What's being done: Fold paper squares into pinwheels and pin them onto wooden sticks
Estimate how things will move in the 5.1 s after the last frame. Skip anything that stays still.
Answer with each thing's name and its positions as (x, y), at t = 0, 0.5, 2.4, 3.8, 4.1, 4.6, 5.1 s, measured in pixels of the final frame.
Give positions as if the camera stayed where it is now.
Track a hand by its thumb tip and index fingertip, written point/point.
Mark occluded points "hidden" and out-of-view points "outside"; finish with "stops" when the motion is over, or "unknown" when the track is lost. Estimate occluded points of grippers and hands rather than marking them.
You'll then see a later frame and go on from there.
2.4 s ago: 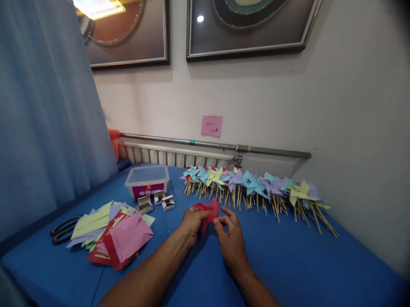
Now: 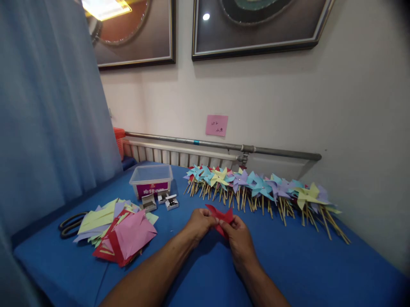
left hand: (222, 220)/(215, 221) (222, 218)/(215, 220) (167, 200)/(169, 201) (166, 201)/(165, 203) (167, 198)/(168, 202) (188, 215)/(189, 219) (184, 216)/(188, 218)

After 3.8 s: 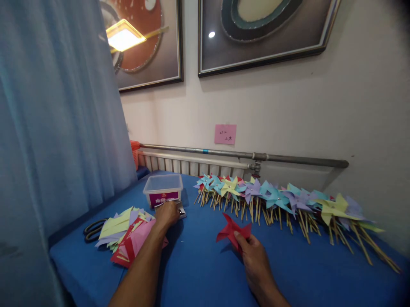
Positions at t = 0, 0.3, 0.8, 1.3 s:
left hand: (176, 210)/(176, 212) (177, 207)/(178, 212) (198, 226)/(199, 230) (194, 227)/(199, 230)

